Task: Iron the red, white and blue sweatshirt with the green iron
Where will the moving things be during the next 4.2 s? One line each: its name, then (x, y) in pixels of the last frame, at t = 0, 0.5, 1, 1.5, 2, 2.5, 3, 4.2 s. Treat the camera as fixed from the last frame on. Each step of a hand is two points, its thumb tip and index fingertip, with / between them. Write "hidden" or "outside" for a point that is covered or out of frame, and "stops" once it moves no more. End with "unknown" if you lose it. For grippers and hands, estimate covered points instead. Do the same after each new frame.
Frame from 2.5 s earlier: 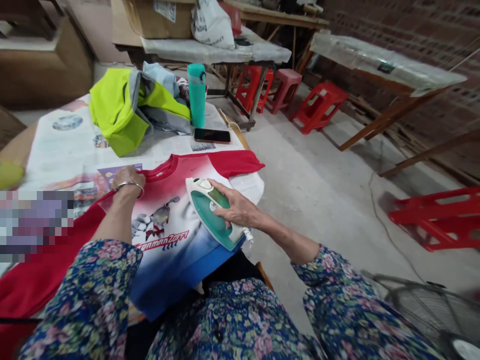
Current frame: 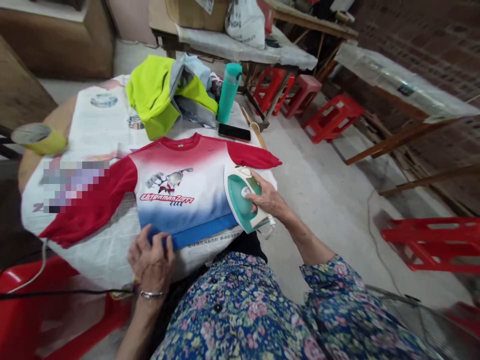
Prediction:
green and white iron: (245, 198) (250, 203) (238, 206) (218, 215) (174, 223) (242, 190) (227, 182) (223, 180)
left hand: (168, 238)/(166, 233) (147, 237)/(141, 227) (189, 233)/(192, 216) (178, 252)/(184, 238) (172, 256)/(180, 248) (196, 237)/(192, 232) (224, 232)/(229, 219) (200, 228)/(197, 210)
right hand: (245, 197)/(240, 167) (249, 201)/(242, 168) (240, 204)/(230, 174) (220, 219)/(202, 189) (189, 236)/(145, 226) (243, 191)/(232, 162) (230, 183)/(216, 156) (225, 178)/(221, 153)

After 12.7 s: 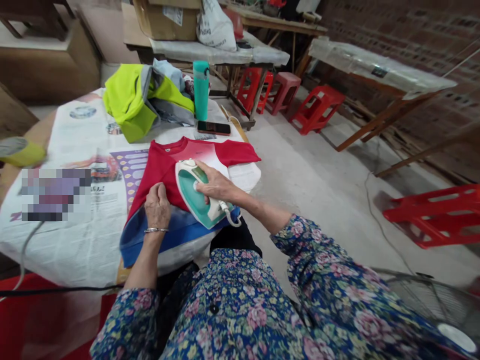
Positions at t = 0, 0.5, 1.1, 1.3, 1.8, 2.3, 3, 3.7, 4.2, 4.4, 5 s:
green and white iron: (199, 193) (241, 195) (176, 170) (177, 161) (167, 206) (180, 239) (226, 184) (223, 177) (200, 193) (203, 195) (219, 194)
left hand: (159, 184)/(162, 186) (194, 205)/(190, 196) (215, 228)/(216, 210) (216, 228)/(217, 211) (217, 241)/(219, 238) (133, 250)/(140, 247) (186, 224)/(178, 209) (123, 208)/(87, 201) unknown
right hand: (196, 189)/(187, 162) (238, 192)/(230, 162) (168, 165)/(153, 144) (167, 158)/(158, 135) (159, 206)/(136, 183) (194, 243)/(153, 227) (222, 181)/(209, 156) (219, 173)/(211, 152) (196, 191)/(176, 165) (198, 192)/(179, 166) (220, 191)/(208, 166)

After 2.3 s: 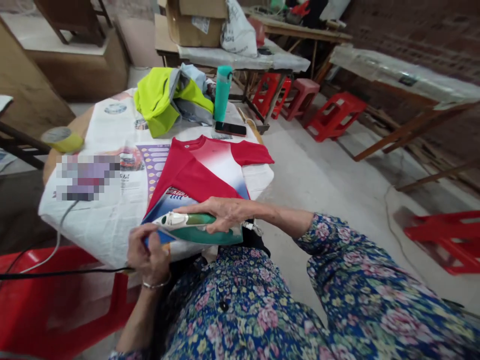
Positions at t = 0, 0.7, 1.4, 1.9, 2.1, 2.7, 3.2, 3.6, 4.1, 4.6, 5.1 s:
green and white iron: (195, 226) (241, 181) (237, 173) (215, 187) (218, 189) (233, 189) (234, 190) (218, 178) (173, 169) (177, 202) (178, 218)
red, white and blue sweatshirt: (197, 190) (196, 187) (201, 185) (196, 186) (192, 187) (187, 187) stops
left hand: (153, 230)/(158, 229) (199, 215)/(192, 200) (144, 194)/(115, 184) unknown
right hand: (208, 231)/(172, 212) (238, 177)/(226, 153) (234, 169)/(228, 149) (212, 184)/(195, 159) (214, 185)/(197, 160) (235, 186)/(224, 161) (236, 189)/(227, 165) (217, 177)/(209, 154) (164, 165)/(159, 141) (171, 200)/(153, 176) (183, 224)/(154, 205)

